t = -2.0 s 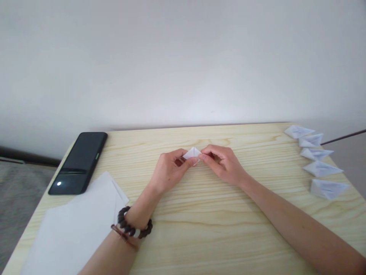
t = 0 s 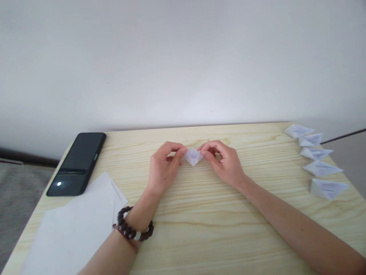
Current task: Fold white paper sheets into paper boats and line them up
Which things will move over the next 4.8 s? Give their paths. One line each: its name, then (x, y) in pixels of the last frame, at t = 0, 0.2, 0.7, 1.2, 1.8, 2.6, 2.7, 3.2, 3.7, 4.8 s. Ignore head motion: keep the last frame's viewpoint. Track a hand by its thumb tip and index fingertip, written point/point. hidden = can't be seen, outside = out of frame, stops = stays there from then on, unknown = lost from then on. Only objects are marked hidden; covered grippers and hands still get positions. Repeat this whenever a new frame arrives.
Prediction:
white paper boat: (193, 157) (193, 150) (194, 148) (194, 149) (196, 155) (194, 153) (196, 153) (196, 156) (194, 159) (197, 154)
left hand: (187, 150)/(187, 151) (181, 145)/(181, 146) (181, 146)/(180, 145) (189, 154)/(183, 154) (192, 156)/(187, 158) (187, 150)/(188, 147) (192, 156)/(193, 150) (190, 156)/(194, 154) (193, 157)/(194, 158) (190, 153)/(188, 157)
right hand: (202, 152)/(202, 153) (208, 148)/(208, 149) (210, 145)/(211, 147) (209, 146)/(209, 149) (199, 155)/(202, 155) (200, 153)/(201, 152) (200, 152)/(201, 151) (198, 161)/(194, 156) (198, 160)/(195, 161) (203, 149)/(204, 153)

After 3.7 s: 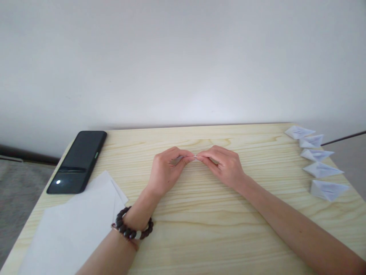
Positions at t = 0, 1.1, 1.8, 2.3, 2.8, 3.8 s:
white paper boat: (195, 158) (198, 154) (199, 155) (196, 157) (195, 151) (194, 158)
left hand: (194, 157)/(194, 158) (191, 153)/(189, 157) (192, 157)/(196, 153) (193, 157)/(193, 158) (187, 151)/(186, 149) (188, 156)/(190, 159)
right hand: (199, 159)/(196, 161) (204, 148)/(204, 152) (199, 162)/(196, 155) (200, 159)/(196, 160) (203, 151)/(201, 149) (201, 158)/(199, 162)

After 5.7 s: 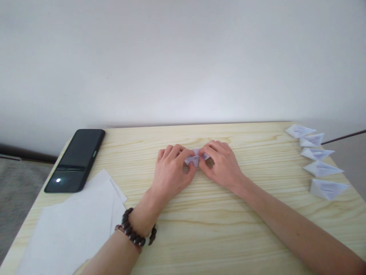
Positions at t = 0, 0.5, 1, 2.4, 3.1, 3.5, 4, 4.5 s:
white paper boat: (196, 157) (195, 155) (195, 151) (192, 152) (192, 152) (191, 146) (192, 151) (192, 155)
left hand: (191, 162)/(194, 156) (194, 160)/(194, 154) (188, 156)/(189, 156) (187, 157)/(188, 156) (188, 158)/(191, 155) (179, 149)/(179, 145) (184, 154)/(187, 151) (185, 154)/(187, 153)
right hand: (202, 158)/(199, 157) (199, 159)/(196, 154) (198, 154)/(200, 149) (198, 158)/(196, 158) (198, 159)/(194, 157) (204, 150)/(200, 148) (201, 153)/(199, 148) (199, 155)/(198, 154)

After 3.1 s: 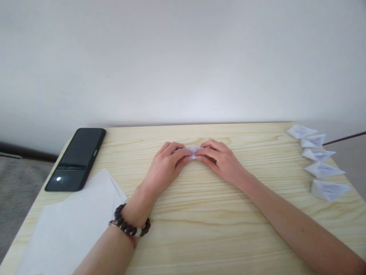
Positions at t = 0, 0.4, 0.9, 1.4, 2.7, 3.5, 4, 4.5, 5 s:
white paper boat: (193, 152) (192, 146) (194, 151) (193, 155) (192, 154) (195, 152) (194, 148) (194, 144) (263, 132)
left hand: (189, 158)/(192, 155) (180, 149)/(180, 145) (185, 153)/(188, 151) (186, 153)/(188, 153) (188, 155)/(192, 151) (187, 155)/(190, 152) (180, 149)/(181, 148) (180, 146)/(181, 145) (202, 154)/(203, 150)
right hand: (199, 158)/(195, 156) (205, 149)/(201, 148) (202, 153)/(200, 148) (200, 155)/(199, 154) (199, 158)/(194, 152) (203, 154)/(201, 151) (204, 149)/(203, 144) (209, 141)/(203, 140) (276, 130)/(274, 128)

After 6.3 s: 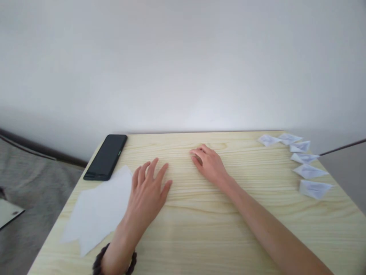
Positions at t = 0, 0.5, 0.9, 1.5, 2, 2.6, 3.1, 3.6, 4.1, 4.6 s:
white paper sheet: (96, 214) (103, 209) (102, 218) (99, 217) (177, 179) (187, 162) (187, 159) (190, 155) (189, 152) (190, 148)
left hand: (168, 180)/(167, 166) (134, 207)/(129, 189) (127, 224)/(127, 199) (97, 230)/(113, 199) (188, 201)/(195, 181) (186, 157)/(173, 144) (181, 154)/(182, 143) (181, 149)/(175, 140) (179, 147)/(171, 145) (180, 146)/(173, 147)
right hand: (194, 156)/(189, 154) (191, 161)/(186, 157) (191, 161)/(186, 158) (191, 161)/(186, 158) (201, 151)/(199, 148) (200, 153)/(200, 146) (198, 153)/(197, 150) (202, 148)/(201, 148) (201, 148)/(204, 140) (204, 146)/(204, 150)

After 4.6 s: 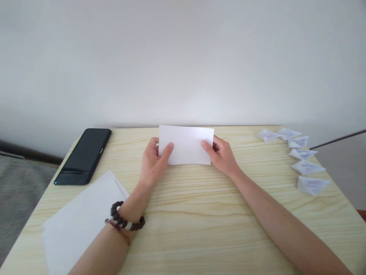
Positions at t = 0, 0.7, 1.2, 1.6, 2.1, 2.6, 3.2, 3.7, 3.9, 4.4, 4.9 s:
white paper sheet: (186, 145) (189, 147) (192, 147) (188, 146) (189, 150) (188, 159) (190, 162) (187, 159) stops
left hand: (173, 144)/(166, 145) (177, 147)/(175, 142) (179, 148)/(172, 141) (173, 144)/(161, 138) (181, 149)/(172, 139) (175, 146)/(176, 145) (159, 136)/(179, 141) (184, 155)/(177, 142) (183, 149)/(182, 147) stops
right hand: (201, 144)/(201, 147) (205, 141)/(206, 137) (204, 145)/(205, 141) (202, 152)/(208, 153) (199, 150)/(197, 149) (201, 151)/(197, 150) (205, 153)/(191, 150) (197, 151)/(194, 142) (195, 153)/(194, 147) stops

